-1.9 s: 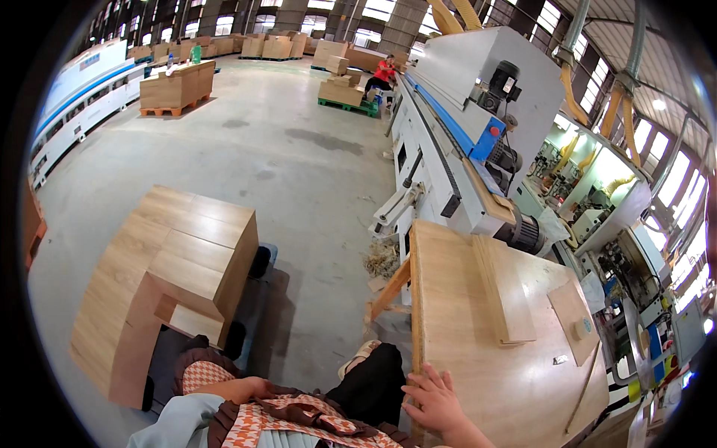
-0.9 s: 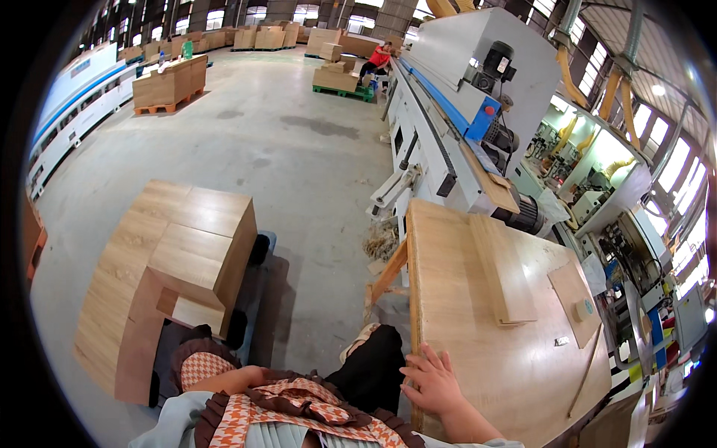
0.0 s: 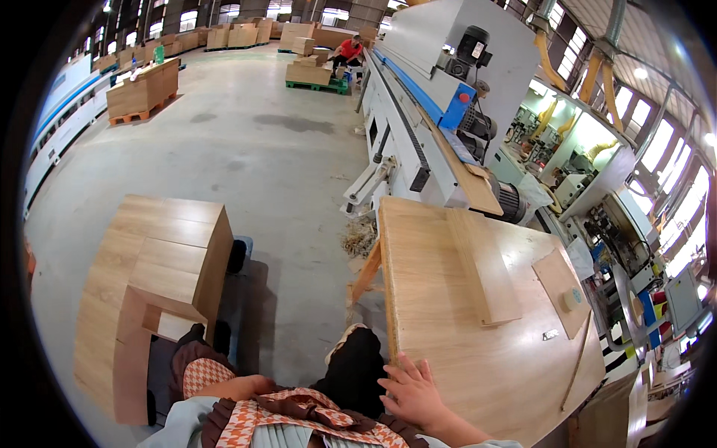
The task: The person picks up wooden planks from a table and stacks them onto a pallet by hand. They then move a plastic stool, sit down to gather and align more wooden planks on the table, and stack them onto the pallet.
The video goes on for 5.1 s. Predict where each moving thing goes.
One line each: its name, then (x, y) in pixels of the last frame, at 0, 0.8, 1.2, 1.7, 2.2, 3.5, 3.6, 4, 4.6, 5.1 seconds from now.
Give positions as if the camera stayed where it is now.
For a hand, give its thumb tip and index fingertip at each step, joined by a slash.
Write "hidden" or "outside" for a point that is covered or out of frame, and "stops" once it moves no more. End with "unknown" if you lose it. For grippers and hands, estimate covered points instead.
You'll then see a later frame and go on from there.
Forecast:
left hand: (275, 397)/(276, 390) (286, 390)/(288, 379) (284, 391)/(287, 379) (272, 388)/(276, 378) (264, 378)/(268, 369) (269, 381)/(271, 372) (269, 381)/(270, 372) (284, 334)/(283, 327) (437, 276)/(437, 257) (492, 309)/(486, 297)
right hand: (384, 399)/(382, 382) (386, 397)/(384, 381) (387, 395)/(386, 380) (384, 396)/(383, 373) (514, 331)/(531, 320) (529, 317)/(526, 318) (527, 316)/(525, 319) (521, 310)/(522, 314) (514, 310)/(515, 311) (514, 310)/(516, 308)

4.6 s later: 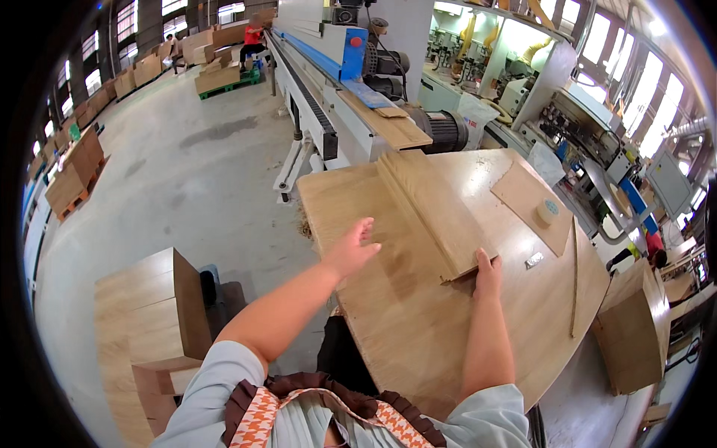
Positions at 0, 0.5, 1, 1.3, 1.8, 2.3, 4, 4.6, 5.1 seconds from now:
stack of wooden planks: (439, 211) (439, 208) (435, 211) (435, 238) (444, 305) (427, 292) (360, 277) (370, 291) (415, 315)
left hand: (377, 244)/(372, 223) (451, 260)/(443, 246) (451, 275)/(443, 250) (445, 314)/(441, 283) (387, 232)/(371, 209) (373, 245)/(366, 242) (261, 234)/(282, 247) (289, 273)/(297, 252) (334, 328)/(326, 253)
right hand: (480, 250)/(483, 248) (480, 250)/(484, 245) (479, 253)/(483, 248) (482, 289)/(486, 280) (502, 380)/(511, 368) (498, 360)/(501, 342) (489, 310)/(479, 296) (477, 295)/(473, 286) (498, 368)/(509, 329)

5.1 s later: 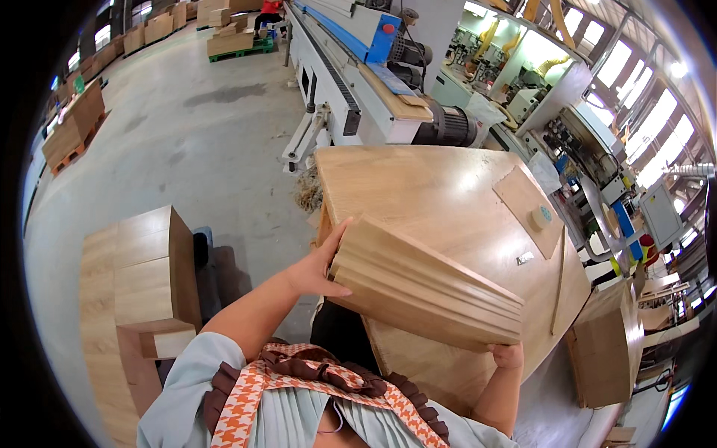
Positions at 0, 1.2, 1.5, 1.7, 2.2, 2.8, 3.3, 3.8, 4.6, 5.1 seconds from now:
stack of wooden planks: (428, 287) (306, 289) (206, 339) (197, 352) (202, 344) (180, 348) (169, 345) (169, 343) (162, 344) (157, 344)
left hand: (349, 294)/(348, 221) (219, 343)/(209, 300) (162, 366)/(164, 353) (162, 364)/(166, 358) (173, 349)/(170, 349) (164, 354)/(169, 353) (161, 350)/(168, 350) (158, 346)/(165, 348) (154, 347)/(156, 357) (149, 346)/(149, 361)
right hand: (488, 350)/(500, 315) (406, 298)/(404, 258) (269, 310)/(265, 291) (250, 339)/(250, 330) (233, 340)/(238, 335) (210, 343)/(216, 339) (193, 343)/(199, 339) (194, 341)/(201, 338) (237, 342)/(254, 333) (248, 344)/(263, 332)

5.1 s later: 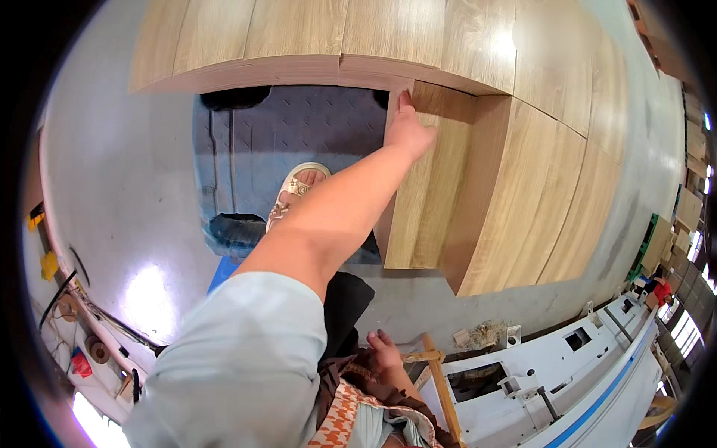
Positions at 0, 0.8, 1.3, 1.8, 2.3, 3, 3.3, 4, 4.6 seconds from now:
stack of wooden planks: (426, 179) (427, 205) stops
left hand: (426, 121)/(393, 89) (234, 237)/(237, 205) (336, 402)/(355, 393) (340, 390)/(351, 377) (374, 396)/(381, 380) outside outside outside outside
right hand: (369, 334)/(376, 331) (344, 405)/(358, 391) outside outside outside outside outside outside outside

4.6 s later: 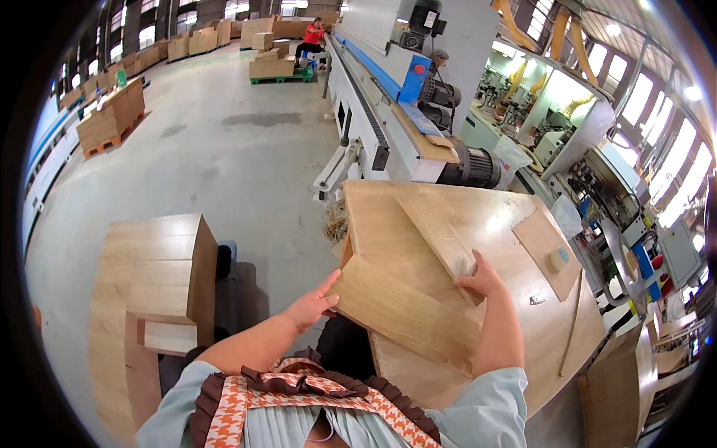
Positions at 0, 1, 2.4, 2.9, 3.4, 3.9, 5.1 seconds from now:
small stack of wooden planks: (406, 315) (403, 332) (405, 313) (404, 315) (401, 331) (405, 331) (405, 310)
wooden plank: (443, 243) (403, 319) (405, 310) (401, 313) hidden hidden hidden
wooden plank: hidden (419, 147) (419, 147) (442, 247) (404, 309) (405, 320) (404, 306)
left hand: (336, 298)/(337, 273) (357, 282)/(350, 264) (341, 317)/(347, 278) (343, 301)/(348, 279) (339, 286)/(343, 272) (351, 282)/(343, 268) (346, 308)/(347, 272)
right hand: (458, 283)/(476, 250) (475, 351)/(494, 332) (452, 274)/(482, 244) (464, 285)/(484, 245) (464, 360)/(470, 308) (482, 346)/(504, 317) (462, 252)/(491, 228)

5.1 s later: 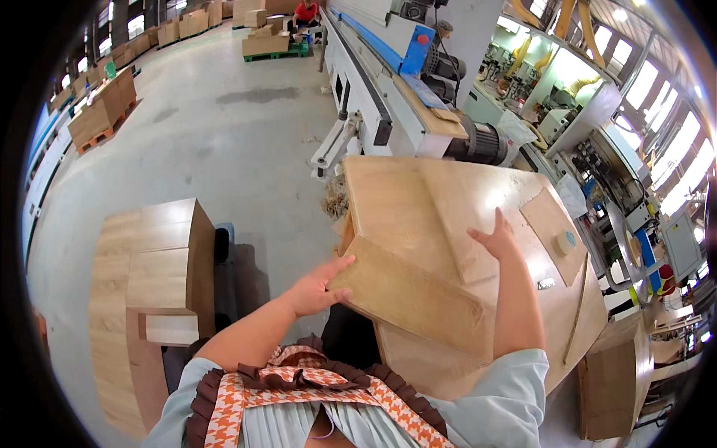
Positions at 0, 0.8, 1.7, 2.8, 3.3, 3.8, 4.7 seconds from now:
small stack of wooden planks: (412, 298) (416, 307) (430, 304) (396, 302) (222, 321) (198, 331) (172, 323)
wooden plank: (462, 218) (444, 244) (428, 303) (381, 314) (217, 322) (194, 332) (170, 324)
left hand: (350, 298)/(350, 258) (353, 294)/(352, 257) (359, 282)/(362, 249) (319, 310)/(309, 262) (174, 330)/(179, 323) (161, 343)/(166, 346) (167, 331)/(166, 339)
right hand: (470, 234)/(500, 209) (472, 293)/(479, 241) (503, 337)/(516, 317) (476, 339)/(486, 312) (286, 319)/(287, 310) (235, 331)/(243, 329) (201, 328)/(206, 332)

